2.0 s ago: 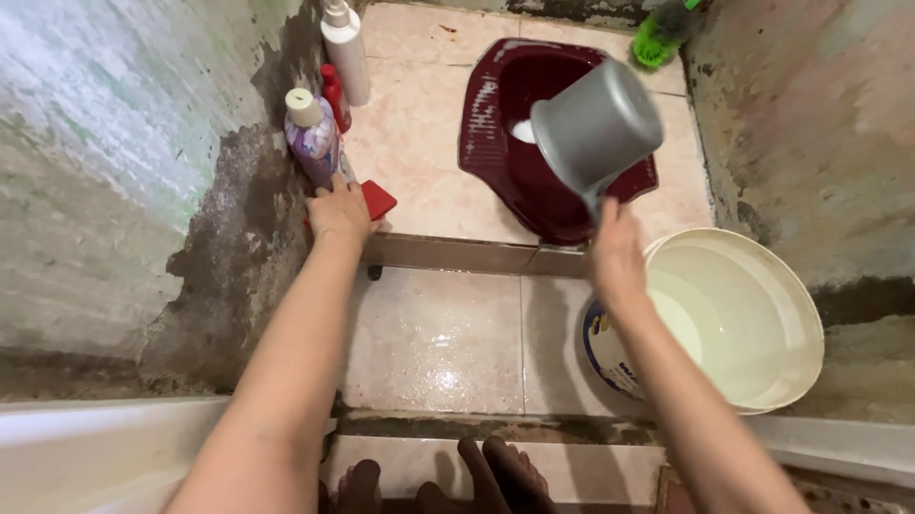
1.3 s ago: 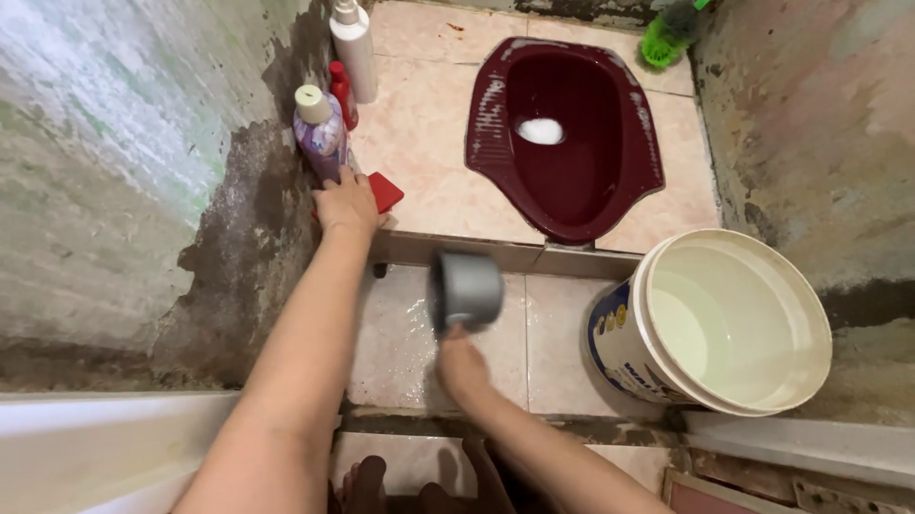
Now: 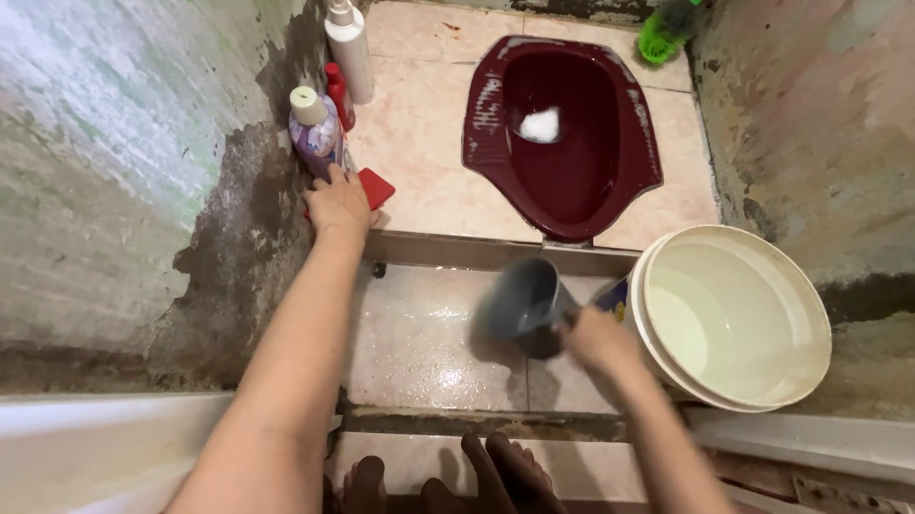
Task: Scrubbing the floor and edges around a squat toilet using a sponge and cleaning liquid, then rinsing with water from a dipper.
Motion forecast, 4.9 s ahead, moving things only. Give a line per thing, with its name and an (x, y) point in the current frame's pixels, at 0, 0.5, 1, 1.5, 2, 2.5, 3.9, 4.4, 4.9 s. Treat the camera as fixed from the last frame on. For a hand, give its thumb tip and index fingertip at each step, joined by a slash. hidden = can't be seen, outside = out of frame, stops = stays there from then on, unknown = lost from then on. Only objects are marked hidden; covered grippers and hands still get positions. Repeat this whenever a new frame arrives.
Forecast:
gray plastic water dipper: (525, 306) (379, 318) (495, 209) (447, 112) (420, 116) stops
red scrub brush: (370, 188) (370, 188) (370, 188) (363, 188) (372, 198) (531, 307) (506, 377) stops
purple SoSoft detergent bottle: (317, 138) (317, 138) (317, 138) (317, 138) (317, 138) (314, 127) (429, 315) (451, 247) (384, 342)
left hand: (377, 216)/(342, 177) (374, 212)/(340, 171) (380, 201)/(341, 160) (392, 221)/(340, 179) (418, 193)/(347, 171) (355, 152)/(274, 171) (432, 314)/(431, 256) (419, 198)/(441, 213) (432, 346)/(387, 316)
right hand: (557, 328)/(561, 330) (427, 358)/(411, 329) (584, 221)/(568, 244) (476, 146)/(475, 141) (386, 254)/(414, 188) (498, 341)/(538, 302) (491, 397)/(494, 358) (492, 403)/(502, 358) (493, 405)/(499, 360)

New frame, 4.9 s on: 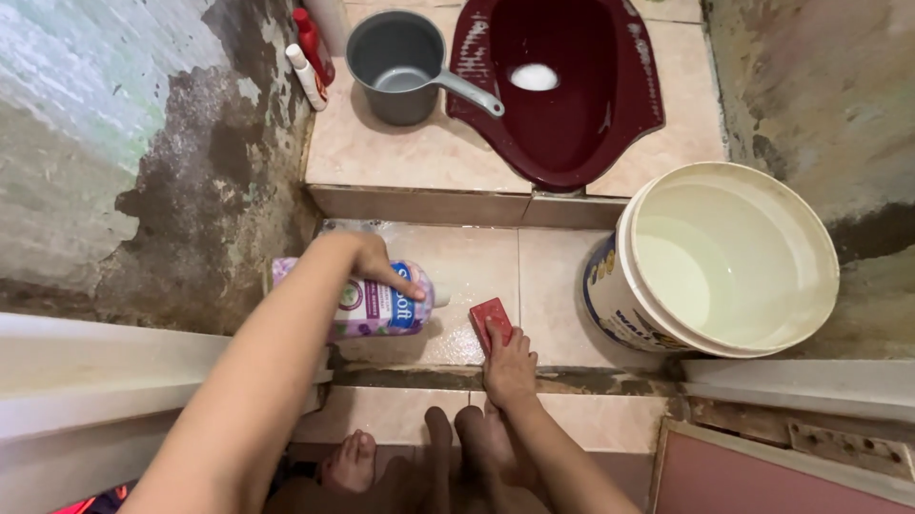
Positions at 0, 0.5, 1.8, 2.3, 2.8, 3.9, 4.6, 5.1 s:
red scrub brush: (493, 327) (492, 327) (492, 327) (492, 328) (492, 328) (422, 310) (475, 298) (414, 318)
purple SoSoft detergent bottle: (365, 298) (369, 289) (372, 284) (376, 277) (381, 282) (384, 142) (313, 104) (302, 124)
left hand: (414, 301)/(372, 276) (409, 308)/(372, 274) (408, 308)/(380, 270) (410, 304)/(385, 259) (409, 311)/(384, 262) (410, 132)/(368, 104) (335, 126)/(277, 97) (319, 146)/(257, 132)
right hand: (487, 362)/(492, 318) (488, 361)/(493, 319) (490, 361)/(493, 320) (490, 364)/(494, 322) (490, 364)/(493, 321) (441, 330)/(429, 302) (475, 306)/(463, 285) (430, 332)/(407, 323)

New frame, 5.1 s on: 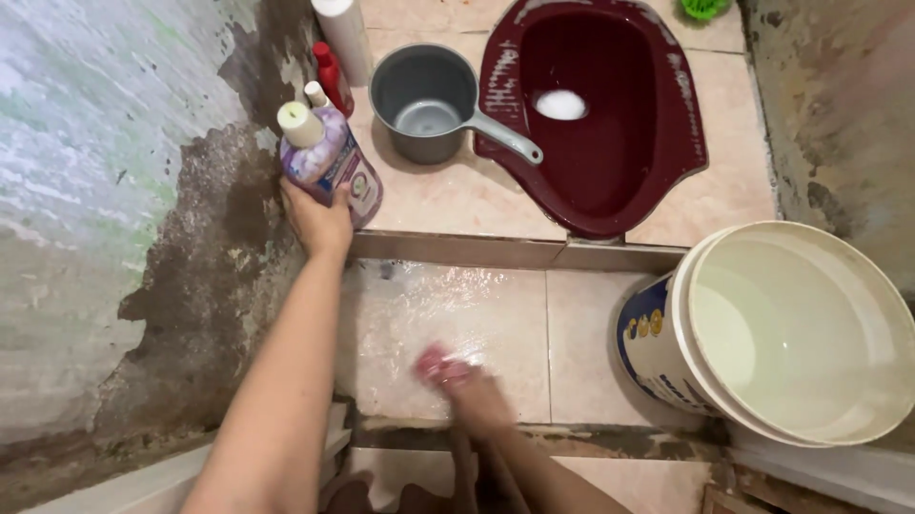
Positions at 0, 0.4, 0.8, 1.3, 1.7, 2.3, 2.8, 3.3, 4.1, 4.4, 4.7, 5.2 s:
red scrub brush: (442, 370) (494, 358) (529, 357) (572, 309) (509, 289) (585, 339) (555, 335) (508, 337) (433, 341) (555, 341) (519, 380) (441, 317)
left hand: (348, 187)/(282, 173) (367, 193)/(299, 208) (404, 211)/(312, 187) (401, 270)/(365, 240) (396, 273)/(376, 268) (414, 263)/(402, 256) (394, 259)/(382, 252) (428, 232)/(384, 213) (437, 227)/(394, 205) (439, 237)/(397, 219) (440, 241)/(399, 223) (446, 248)/(404, 228)
right hand: (458, 385)/(434, 373) (488, 373)/(503, 360) (523, 380)/(537, 340) (546, 328)/(578, 294) (501, 318)/(516, 289) (564, 359)/(593, 328) (542, 359)/(559, 326) (380, 318)/(385, 290) (444, 364)/(433, 334) (534, 363)/(550, 337) (511, 390)/(514, 368) (457, 344)/(449, 318)

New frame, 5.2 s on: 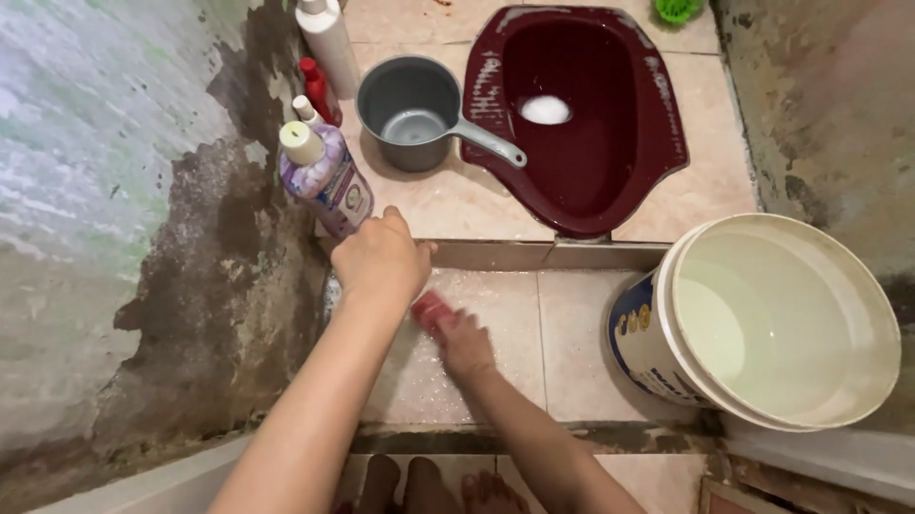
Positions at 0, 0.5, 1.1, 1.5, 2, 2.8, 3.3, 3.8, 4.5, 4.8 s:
red scrub brush: (436, 317) (503, 266) (471, 262) (469, 260) (417, 276) (344, 298) (531, 340) (551, 371) (578, 414) (562, 409)
white bucket with blue label: (761, 323) (761, 323) (761, 323) (761, 323) (761, 323) (761, 323) (761, 323) (761, 323) (758, 324) (652, 309)
left hand: (432, 246)/(390, 229) (443, 246)/(402, 226) (437, 254)/(395, 229) (447, 251)/(409, 226) (435, 235)/(396, 214) (435, 233)/(396, 213) (475, 251)/(436, 241) (679, 327)/(609, 295) (669, 324)/(654, 321) (554, 293)/(533, 297)
right hand: (453, 343)/(444, 318) (526, 261)/(561, 281) (492, 260)/(528, 288) (476, 239)/(478, 224) (439, 237)/(400, 240) (391, 297)/(394, 286) (525, 359)/(523, 329) (540, 380)/(549, 367) (566, 420)/(573, 391) (575, 434)/(558, 404)

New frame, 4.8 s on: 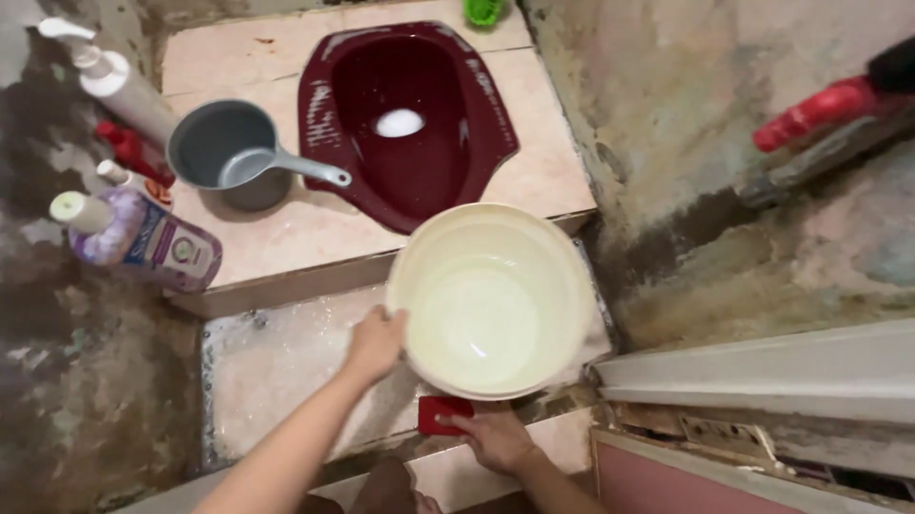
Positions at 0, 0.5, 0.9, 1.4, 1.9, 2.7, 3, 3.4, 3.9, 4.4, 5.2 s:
red scrub brush: (446, 415) (559, 341) (546, 315) (551, 274) (557, 278) (481, 363) (589, 297) (520, 271) (567, 245) (506, 265) (475, 228)
white bucket with blue label: (490, 303) (365, 321) (371, 327) stops
left hand: (403, 309)/(394, 317) (274, 309)/(270, 324) stops
right hand: (460, 437)/(442, 412) (532, 360)/(546, 341) (541, 318)/(550, 341) (540, 293)/(555, 281) (548, 296)/(562, 288) (482, 381)/(495, 352) (561, 307)/(589, 286) (521, 259)/(545, 267) (568, 239)/(573, 248) (500, 259)/(539, 266) (478, 245)/(495, 208)

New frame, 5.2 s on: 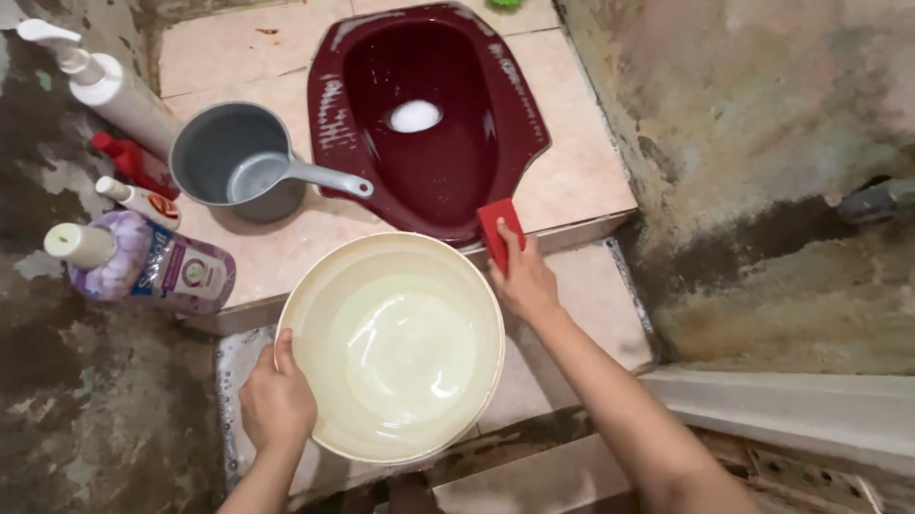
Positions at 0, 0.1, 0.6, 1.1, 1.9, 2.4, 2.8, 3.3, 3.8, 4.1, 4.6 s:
red scrub brush: (502, 233) (537, 212) (584, 198) (593, 253) (592, 267) (619, 328) (504, 444) (396, 358) (469, 311) (484, 322) (384, 376)
white bucket with blue label: (390, 347) (389, 344) (386, 347) (391, 340) (387, 346) (389, 352) (451, 344) (559, 342) (583, 347) (594, 334) (594, 334)
left hand: (286, 332)/(287, 348) (284, 329)/(285, 345) (281, 330)/(285, 345) (283, 329)/(287, 348) (283, 336)/(287, 351) (279, 332)/(289, 333) (370, 364)/(360, 364) (571, 436)/(575, 432) (462, 359)/(486, 394) (377, 335)/(379, 349) (339, 361)/(336, 364)
right hand: (505, 251)/(523, 210) (527, 235)/(548, 189) (559, 218)/(595, 184) (561, 255)/(606, 254) (570, 293)/(593, 253) (588, 353)/(613, 321) (493, 469)/(509, 431) (393, 382)/(407, 330) (466, 346)/(481, 312) (482, 327)/(517, 285) (388, 393)/(384, 360)

